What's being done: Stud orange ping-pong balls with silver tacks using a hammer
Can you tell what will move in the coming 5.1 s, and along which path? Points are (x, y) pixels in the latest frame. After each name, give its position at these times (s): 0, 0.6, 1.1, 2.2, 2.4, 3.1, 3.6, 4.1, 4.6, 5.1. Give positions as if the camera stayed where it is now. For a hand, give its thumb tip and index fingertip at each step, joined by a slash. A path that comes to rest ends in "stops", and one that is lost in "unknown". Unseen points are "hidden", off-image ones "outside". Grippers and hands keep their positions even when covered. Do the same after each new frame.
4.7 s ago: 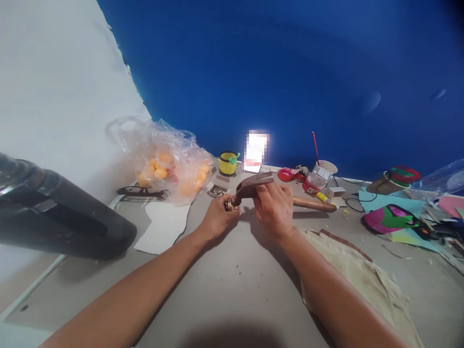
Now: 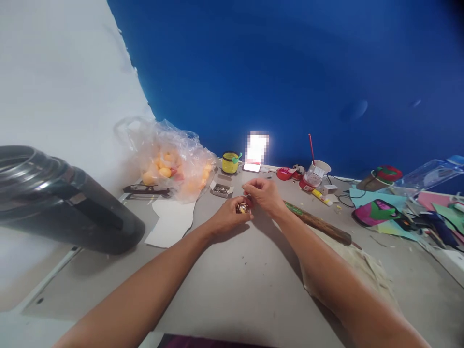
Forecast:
silver tack: (244, 188) (251, 196) (247, 201) (244, 203) (244, 203) (243, 204) hidden hidden hidden hidden
left hand: (252, 217)/(252, 211) (249, 212)/(250, 202) (250, 208)/(246, 203) (249, 210)/(247, 205) (248, 209)/(246, 205) (247, 211)/(247, 207) (245, 217)/(248, 215) (244, 219)/(251, 217) (245, 218)/(251, 214) (246, 213)/(248, 210)
right hand: (241, 185)/(245, 190) (252, 190)/(255, 200) (249, 202)/(249, 202) (244, 204)/(246, 206) (244, 205)/(246, 207) (245, 206)/(245, 209) (244, 209)/(245, 215) (246, 209)/(246, 215) (244, 209)/(244, 209) (244, 202)/(245, 204)

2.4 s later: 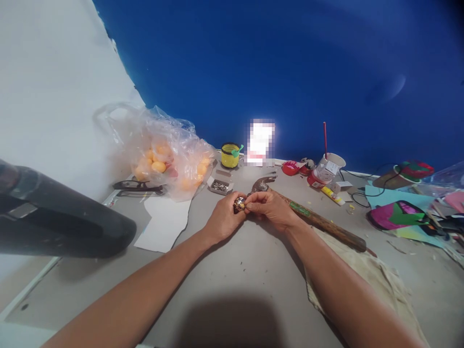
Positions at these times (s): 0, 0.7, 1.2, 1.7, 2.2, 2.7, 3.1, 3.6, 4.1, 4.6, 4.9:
claw hammer with wooden handle: (306, 214) (306, 214) (306, 214) (306, 214) (306, 214) (306, 214) (306, 214) (305, 213) (306, 214) (305, 207) (297, 200)
left hand: (249, 210)/(247, 204) (248, 211)/(248, 206) (246, 219)/(248, 216) (245, 221)/(252, 219) (245, 219)/(252, 215) (247, 214)/(249, 210) (245, 216)/(250, 207) (250, 204)/(252, 200) (247, 203)/(252, 197) (251, 207)/(247, 195) (247, 206)/(242, 196)
right hand: (244, 206)/(246, 207) (245, 207)/(246, 210) (245, 210)/(246, 217) (246, 210)/(247, 217) (244, 211)/(244, 210) (245, 203)/(246, 204) (242, 207)/(246, 206) (261, 190)/(262, 190) (264, 194)/(268, 192) (266, 189)/(270, 182) (261, 186)/(265, 178)

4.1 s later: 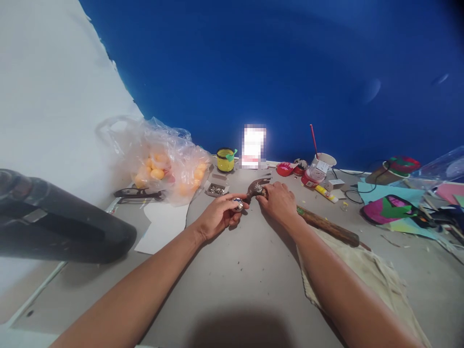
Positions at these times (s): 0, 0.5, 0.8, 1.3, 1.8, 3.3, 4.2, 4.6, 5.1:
claw hammer with wooden handle: (300, 213) (298, 206) (288, 199) (287, 198) (289, 203) (301, 213) stops
left hand: (241, 204)/(247, 198) (246, 208)/(242, 197) (242, 207)/(238, 198) (243, 208)/(239, 198) (243, 208)/(239, 199) (245, 209)/(243, 193) (245, 201)/(238, 193) (235, 193)/(242, 193) (239, 197)/(242, 194)
right hand: (259, 196)/(264, 194) (261, 190)/(264, 183) (254, 187)/(258, 180) (257, 186)/(260, 181) (255, 188)/(256, 180) (260, 195)/(262, 192) (246, 207)/(233, 190) (238, 208)/(231, 192) (238, 209)/(231, 193)

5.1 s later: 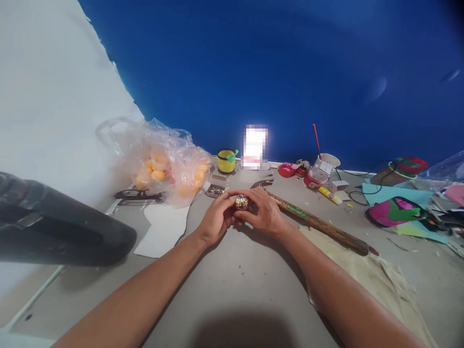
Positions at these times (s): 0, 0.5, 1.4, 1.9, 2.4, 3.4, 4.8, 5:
left hand: (240, 199)/(244, 196) (243, 209)/(240, 199) (239, 212)/(240, 194) (242, 213)/(243, 204) (241, 214)/(239, 209) (244, 209)/(240, 197) (241, 205)/(239, 198) (241, 203)/(238, 200)
right hand: (239, 211)/(232, 195) (247, 207)/(239, 194) (253, 202)/(243, 199) (250, 203)/(244, 200) (250, 203)/(244, 201) (249, 199)/(244, 201) (242, 206)/(238, 196) (242, 207)/(237, 197)

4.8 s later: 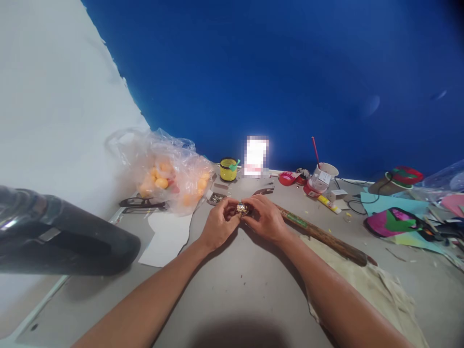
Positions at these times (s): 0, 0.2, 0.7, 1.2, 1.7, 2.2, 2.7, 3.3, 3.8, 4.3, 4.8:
left hand: (243, 214)/(241, 207) (243, 212)/(240, 209) (243, 214)/(239, 209) (244, 217)/(242, 211) (238, 219)/(242, 207) (245, 209)/(252, 209) (244, 207)/(251, 208) (245, 213)/(249, 207) (241, 217)/(246, 213) (245, 212)/(243, 203) (246, 212)/(245, 203)

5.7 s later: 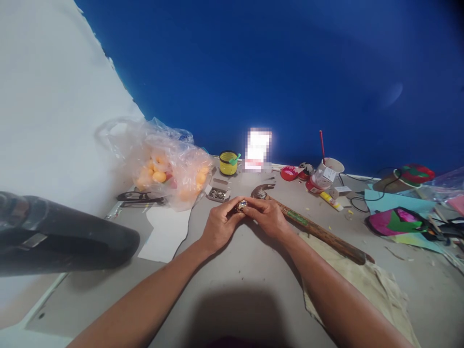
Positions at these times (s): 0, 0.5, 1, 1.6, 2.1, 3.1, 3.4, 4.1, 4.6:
claw hammer with wooden handle: (303, 222) (303, 222) (303, 222) (303, 222) (303, 222) (303, 222) (303, 223) (302, 221) (296, 215)
tack-studded ping-pong ball: (241, 205) (241, 206) (240, 206) (240, 207) (242, 205) (240, 205) (238, 207) (236, 208) (236, 213)
left hand: (245, 213)/(246, 200) (244, 206)/(248, 202) (245, 207)/(248, 203) (245, 209)/(250, 203) (244, 206)/(246, 198) (245, 207)/(243, 199) (240, 202)/(240, 202) (246, 213)/(240, 203) (248, 217)/(243, 201)
right hand: (244, 208)/(236, 202) (241, 213)/(238, 203) (241, 212)/(237, 202) (241, 213)/(237, 203) (242, 212)/(238, 198) (243, 214)/(239, 196) (254, 204)/(256, 192) (264, 200)/(267, 196) (261, 196)/(264, 190)

